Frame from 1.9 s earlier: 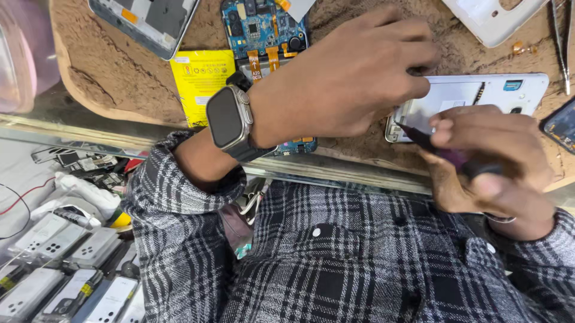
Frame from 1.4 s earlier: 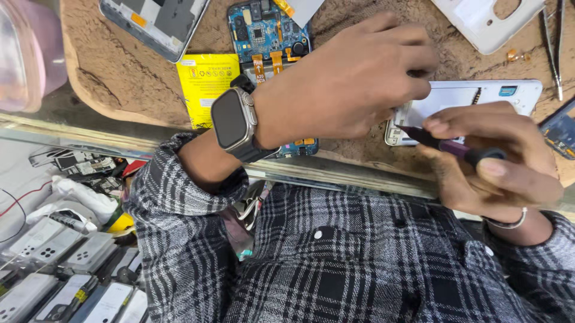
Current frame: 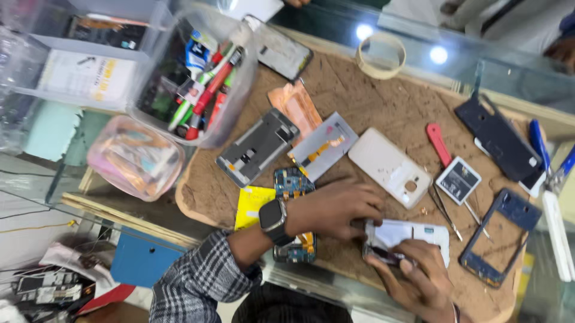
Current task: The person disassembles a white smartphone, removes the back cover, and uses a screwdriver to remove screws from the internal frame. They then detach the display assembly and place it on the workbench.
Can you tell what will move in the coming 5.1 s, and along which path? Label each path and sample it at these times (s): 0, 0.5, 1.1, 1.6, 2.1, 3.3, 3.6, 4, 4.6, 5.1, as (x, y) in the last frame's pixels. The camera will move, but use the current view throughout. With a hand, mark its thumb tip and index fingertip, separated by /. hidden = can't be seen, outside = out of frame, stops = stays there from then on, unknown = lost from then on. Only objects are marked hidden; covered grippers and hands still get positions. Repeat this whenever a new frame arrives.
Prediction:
white smartphone body: (407, 242) (411, 246) (419, 233) (402, 245) (406, 242) (405, 234) (405, 238) (409, 241) stops
purple and black screwdriver: (392, 257) (392, 254) (410, 235) (402, 245) (405, 245) (414, 242) (407, 246) (407, 238) (406, 248) (407, 243)
left hand: (359, 240)/(376, 227) (363, 241)/(380, 228) (372, 234)/(394, 219) (370, 239)/(386, 228) (372, 240)/(383, 227) (377, 227)/(387, 220) (374, 230)/(386, 223) (374, 235)/(385, 227) (377, 249)/(417, 217) (378, 249)/(414, 218)
right hand: (371, 260)/(405, 254) (384, 264)/(406, 249) (402, 248)/(416, 226) (396, 254)/(418, 240) (397, 253)/(418, 237) (404, 249)/(427, 237) (396, 250)/(421, 235) (397, 246)/(423, 228) (390, 256)/(416, 244) (391, 255)/(425, 237)

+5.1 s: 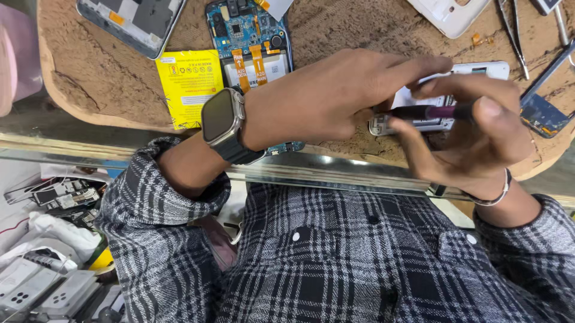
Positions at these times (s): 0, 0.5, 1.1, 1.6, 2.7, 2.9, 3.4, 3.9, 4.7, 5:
white smartphone body: (438, 99) (441, 97) (444, 104) (470, 96) (473, 98) (473, 99) (474, 95) (485, 112) (469, 98) (465, 98)
purple and black screwdriver: (429, 112) (431, 115) (516, 98) outside outside outside outside outside (464, 134) (457, 126)
left hand: (376, 117)/(449, 58) (372, 110)/(453, 42) (368, 103)/(460, 40) (394, 128)/(495, 92) (407, 147)/(466, 139) (403, 147)/(468, 138) (425, 142)/(467, 132) (434, 11)/outside (385, 85)/(425, 62) (386, 88)/(430, 65)
right hand: (396, 127)/(482, 108) (401, 124)/(494, 112) (464, 104)/outside (548, 64)/outside outside outside outside outside (439, 138)/(545, 117) (427, 126)/(503, 103)

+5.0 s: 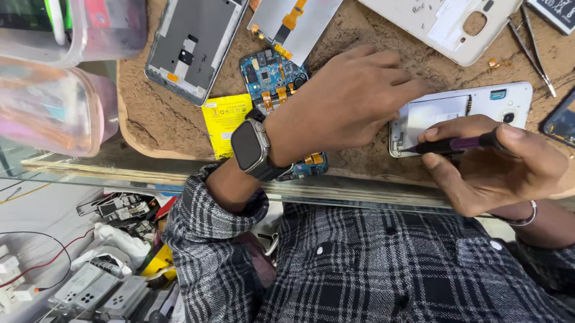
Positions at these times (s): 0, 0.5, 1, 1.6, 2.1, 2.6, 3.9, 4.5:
white smartphone body: (459, 118) (458, 116) (455, 118) (455, 121) (469, 123) (488, 142) (439, 125) (437, 118)
purple and black screwdriver: (452, 144) (446, 148) (443, 152) (441, 157) (427, 172) (436, 176) (418, 149) (424, 144)
left hand: (389, 111)/(426, 90) (389, 108)/(422, 86) (390, 109)/(418, 89) (388, 113)/(416, 92) (381, 115)/(407, 91) (385, 123)/(417, 98) (379, 115)/(400, 86) (377, 114)/(396, 83)
right hand: (430, 144)/(482, 125) (427, 158)/(489, 132) (423, 163)/(477, 142) (422, 166)/(478, 149) (416, 186)/(416, 162) (402, 183)/(422, 189) (405, 160)/(446, 145) (409, 156)/(452, 134)

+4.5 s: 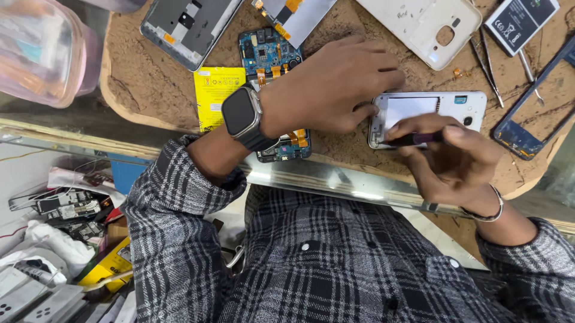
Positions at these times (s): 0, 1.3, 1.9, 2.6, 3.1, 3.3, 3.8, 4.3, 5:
white smartphone body: (427, 118) (423, 118) (424, 115) (428, 116) (428, 118) (434, 119) (452, 131) stops
purple and black screwdriver: (415, 139) (417, 140) (421, 141) (419, 144) (444, 142) (458, 143) (518, 125) (539, 111) (546, 104)
left hand: (370, 113)/(392, 85) (370, 120)/(386, 88) (363, 147)/(410, 100) (356, 138)/(374, 134) (367, 150)/(376, 138) (376, 155)/(379, 143) (420, 68)/(416, 56) (417, 25)/(424, 0) (407, 19)/outside
right hand: (397, 153)/(446, 126) (396, 152)/(446, 124) (402, 147)/(456, 128) (395, 152)/(457, 136) (411, 147)/(497, 136) (420, 148)/(524, 134) (473, 129)/outside (487, 116)/outside (499, 110)/outside

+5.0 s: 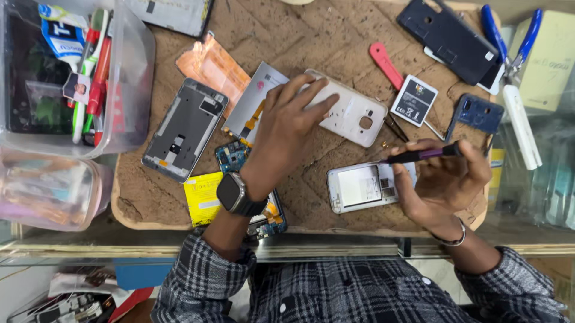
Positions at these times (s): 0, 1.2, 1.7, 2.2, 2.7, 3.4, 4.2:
white smartphone body: (370, 184) (373, 187) (369, 145) (378, 152) (375, 150) (353, 141) (351, 143)
purple and black screwdriver: (420, 154) (449, 154) (418, 145) (403, 194) stops
left hand: (319, 119)/(331, 95) (363, 223)/(376, 165) (340, 150)/(325, 104) (341, 160)/(340, 133) (316, 143)/(350, 162) (328, 143)/(333, 142) (332, 149)/(337, 138)
right hand: (400, 162)/(463, 141) (449, 138)/(466, 129) (414, 147)/(414, 138) (395, 165)/(415, 129) (409, 153)/(412, 144) (411, 195)/(391, 164) (408, 189)/(395, 173)

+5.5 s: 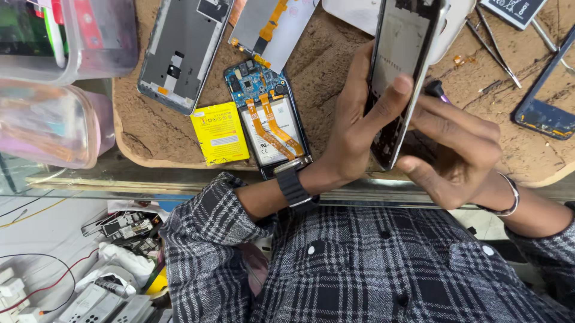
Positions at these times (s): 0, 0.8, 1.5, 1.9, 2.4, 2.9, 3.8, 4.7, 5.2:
white smartphone body: (402, 72) (430, 92) (422, 95) (421, 107) (423, 112) (432, 126) (427, 143) (424, 154) (402, 146)
left hand: (397, 89)/(401, 56) (435, 117)/(415, 74) (439, 121)/(411, 81) (442, 131)/(414, 89) (444, 134)/(415, 88) (445, 146)/(425, 95) (444, 169)/(432, 91) (429, 184)/(443, 120) (416, 164)/(440, 122)
right hand: (400, 159)/(408, 111) (431, 139)/(431, 130) (431, 141)/(434, 142) (438, 143)/(438, 145) (451, 137)/(443, 147) (484, 117)/(509, 57) (502, 115)/(497, 99) (480, 129)/(494, 115) (473, 101)/(483, 91)

